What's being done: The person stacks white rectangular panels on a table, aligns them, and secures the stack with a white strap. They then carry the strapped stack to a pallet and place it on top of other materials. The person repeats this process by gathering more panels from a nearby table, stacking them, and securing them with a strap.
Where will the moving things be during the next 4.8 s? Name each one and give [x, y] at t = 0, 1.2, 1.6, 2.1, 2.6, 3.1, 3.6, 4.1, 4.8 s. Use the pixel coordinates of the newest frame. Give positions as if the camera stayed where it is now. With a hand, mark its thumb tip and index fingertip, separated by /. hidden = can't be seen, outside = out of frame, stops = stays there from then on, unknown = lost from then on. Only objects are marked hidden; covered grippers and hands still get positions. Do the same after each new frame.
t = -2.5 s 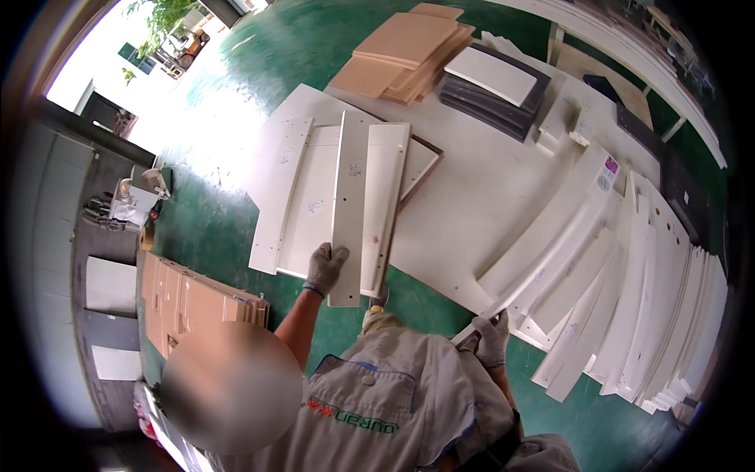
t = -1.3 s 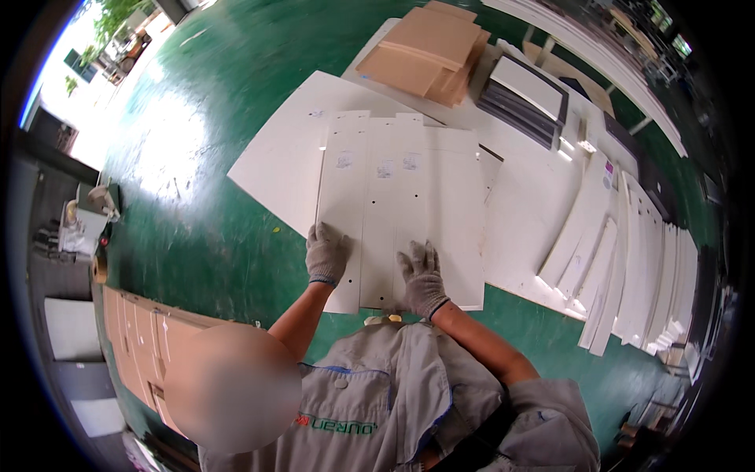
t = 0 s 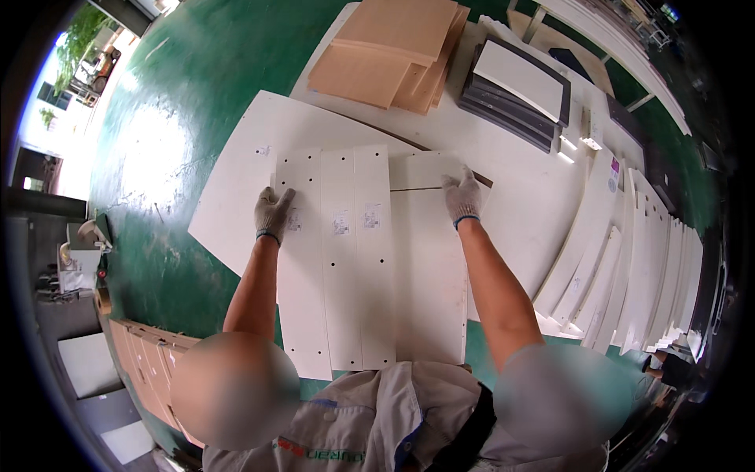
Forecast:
white drilled slat with label: [300, 260] [301, 279] [291, 254] [278, 255] [292, 261] [309, 279] [330, 278] [486, 316] [486, 316]
stack of wide white panels: [413, 265] [412, 252] [386, 249] [360, 265] [384, 260] [413, 265] [419, 263] stops
medium white slat with label: [578, 121] [578, 121] [578, 121] [579, 111] [565, 204] [544, 242] stops
long white slat with purple sticker: [593, 242] [593, 242] [593, 242] [593, 242] [593, 242] [593, 242] [593, 242] [593, 242] [589, 257]
long plain white slat: [574, 236] [574, 236] [574, 236] [574, 236] [574, 236] [574, 236] [574, 236] [577, 228] [559, 248]
left hand: [291, 192]/[283, 196] [291, 322]/[293, 315] [275, 338]/[270, 339] [276, 351]/[291, 343] [284, 346]/[290, 341] [284, 321]/[287, 322] [292, 320]/[268, 314] [555, 303]/[548, 265] [529, 326]/[512, 321]
right hand: [443, 177]/[461, 165] [480, 346]/[492, 339] [540, 215]/[562, 203] [554, 141]/[570, 135] [525, 250]/[548, 240] [433, 342]/[464, 313] [520, 331]/[537, 322] [568, 320]/[586, 312] [545, 335]/[562, 330]

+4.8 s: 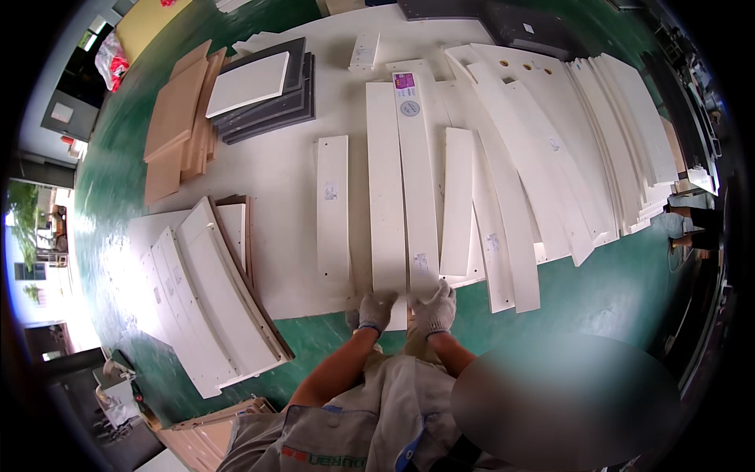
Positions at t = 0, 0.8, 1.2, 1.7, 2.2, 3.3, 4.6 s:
medium white slat with label: [333, 206] [333, 206] [333, 206] [325, 210] [314, 214] [314, 221] [314, 221]
long white slat with purple sticker: [418, 183] [357, 221] [360, 202] [373, 205] [360, 197] hidden [365, 201]
long white slat with label: [487, 218] [487, 218] [486, 216] [453, 191] hidden hidden hidden
left hand: [396, 294]/[381, 295] [383, 303]/[378, 297] [375, 281]/[365, 276] [355, 274]/[316, 255] [337, 279]/[297, 264] [368, 292]/[357, 270] [370, 313]/[348, 297]
right hand: [411, 297]/[442, 279] [429, 316]/[446, 298] [481, 294]/[508, 277] [448, 322]/[474, 305] [368, 316]/[406, 293] [527, 232]/[555, 210] [431, 279]/[452, 247]

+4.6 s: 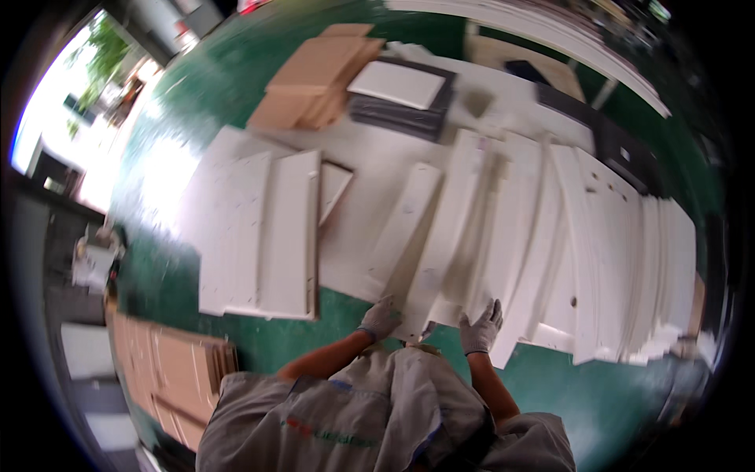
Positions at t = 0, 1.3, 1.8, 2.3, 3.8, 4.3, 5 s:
white drilled slat with label: [216, 242] [221, 231] [218, 234] [218, 236] [216, 219] stops
stack of wide white panels: [283, 236] [297, 237] [302, 239] [302, 238] [279, 214] stops
medium white slat with label: [403, 224] [403, 224] [397, 221] [398, 217] [383, 215] stops
long white slat with purple sticker: [446, 230] [474, 225] stops
left hand: [402, 318]/[389, 296] [221, 267]/[215, 266] [221, 274]/[213, 271] [221, 274]/[213, 271] [349, 243]/[340, 213] [397, 191]/[387, 164] [394, 187]/[388, 165]
right hand: [464, 317]/[494, 300] [314, 212]/[325, 190] [366, 274]/[402, 263] [364, 261]/[396, 248] [428, 259]/[438, 242] [457, 248]/[471, 230] [452, 103]/[448, 101]

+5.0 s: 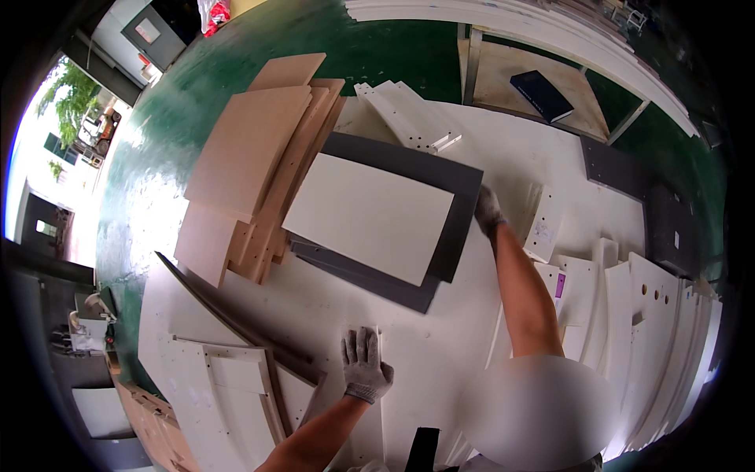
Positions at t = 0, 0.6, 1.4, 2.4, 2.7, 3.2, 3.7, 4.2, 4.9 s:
short white drilled slat: [395, 116] [391, 112] [399, 120] [410, 145] [457, 176] [466, 344] [462, 399] outside outside
short white drilled slat: [413, 112] [410, 105] [413, 111] [417, 135] [483, 163] [495, 351] [484, 400] [322, 470] outside
left hand: [381, 364]/[370, 334] [382, 365]/[373, 337] [381, 364]/[372, 336] [381, 363]/[372, 335] [382, 359]/[372, 329] [384, 353]/[373, 322] [454, 432]/[436, 411] outside outside
right hand: [463, 191]/[456, 185] [410, 145]/[443, 114] [424, 161]/[444, 134] [461, 172]/[463, 131] [487, 206]/[504, 189] [455, 396]/[496, 378] [461, 410]/[469, 397] [335, 471]/[337, 460] outside

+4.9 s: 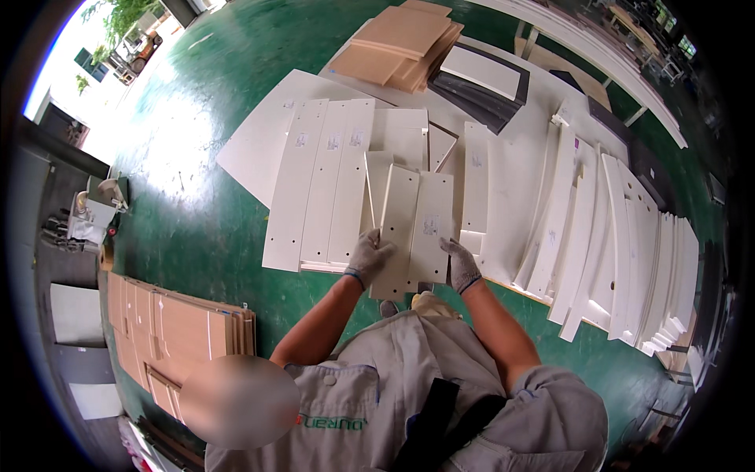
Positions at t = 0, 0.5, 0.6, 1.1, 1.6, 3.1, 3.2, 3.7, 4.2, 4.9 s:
short white drilled slat: [396, 230] [411, 204] [411, 204] [406, 217] [408, 207] [411, 210] [411, 210] [411, 210] [411, 215] [435, 214]
short white drilled slat: [432, 227] [442, 217] [446, 216] [458, 213] [534, 206] [526, 203] stops
short plain white slat: [377, 189] [370, 208] [369, 214] [377, 199] [370, 212] [382, 212] [386, 212] [400, 216] [383, 226] [372, 214]
small white drilled block: hidden hidden hidden hidden hidden [398, 110] [385, 117] [384, 129] stops
small white drilled block: hidden hidden hidden hidden hidden [414, 111] [410, 117] [411, 126] stops
left hand: [394, 245]/[393, 238] [373, 246]/[376, 240] [363, 255]/[371, 246] [400, 226]/[393, 199] [420, 239]/[406, 198] [420, 240]/[403, 202] [420, 250]/[406, 208] [385, 276]/[381, 240] [383, 279]/[385, 243] [394, 260]/[390, 235]
right hand: [441, 242]/[431, 235] [434, 240]/[433, 226] [436, 236]/[437, 224] [451, 236]/[454, 230] [515, 225]/[522, 225] [396, 137]/[421, 116] [386, 145]/[414, 125] [407, 147]/[429, 141] [404, 238]/[440, 214] [429, 249]/[465, 225]

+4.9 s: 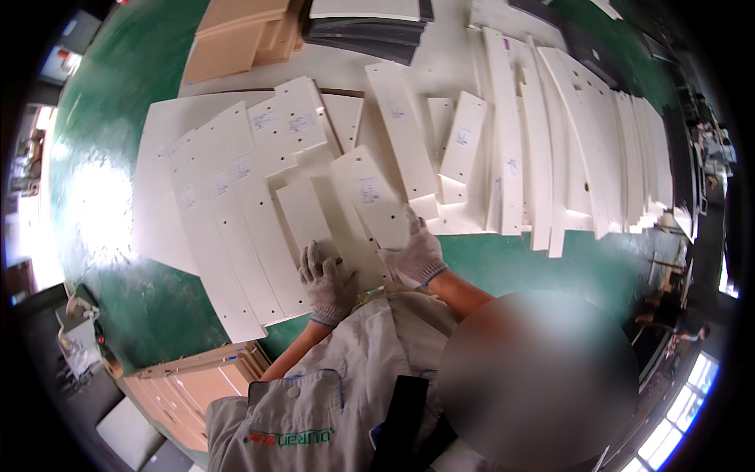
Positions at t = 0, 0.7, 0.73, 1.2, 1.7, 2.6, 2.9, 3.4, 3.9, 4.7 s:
white drilled slat with label: [203, 242] [203, 242] [203, 242] [203, 242] [203, 242] [203, 242] [216, 235] stops
white drilled slat with label: [262, 210] [262, 210] [262, 210] [262, 210] [262, 210] [262, 210] [262, 210] [267, 208] [270, 201] [276, 204]
short white drilled slat: [374, 206] [327, 220] [327, 220] [327, 220] [331, 216] [319, 225] [318, 228] [321, 229] [325, 228] [329, 230]
short plain white slat: [307, 224] [302, 236] [304, 232] [422, 160] [445, 125] stops
short white drilled slat: [441, 127] [445, 132] [444, 132] [473, 146] [361, 211] [346, 216] stops
small white drilled block: [271, 136] [271, 136] [271, 136] [271, 136] [271, 136] [271, 136] [271, 136] [269, 134] [280, 131] [288, 127]
small white drilled block: [302, 114] [302, 114] [302, 114] [302, 114] [302, 114] [302, 114] [302, 114] [301, 114] [330, 108] [320, 112]
left hand: [354, 274]/[336, 253] [331, 289]/[314, 263] [334, 287]/[318, 261] [426, 196]/[413, 174] [349, 270]/[321, 236] [326, 297]/[308, 265] [231, 291]/[227, 281] [228, 293]/[227, 285] [210, 252]/[196, 253] [181, 198]/[182, 196]
right hand: [385, 252]/[413, 204] [431, 159]/[451, 144] [431, 158]/[454, 144] [455, 167]/[469, 164] [352, 242]/[388, 206] [342, 229]/[368, 188] [344, 234]/[370, 193] [350, 235]/[370, 200] [309, 135]/[341, 106] [321, 126]/[351, 107]

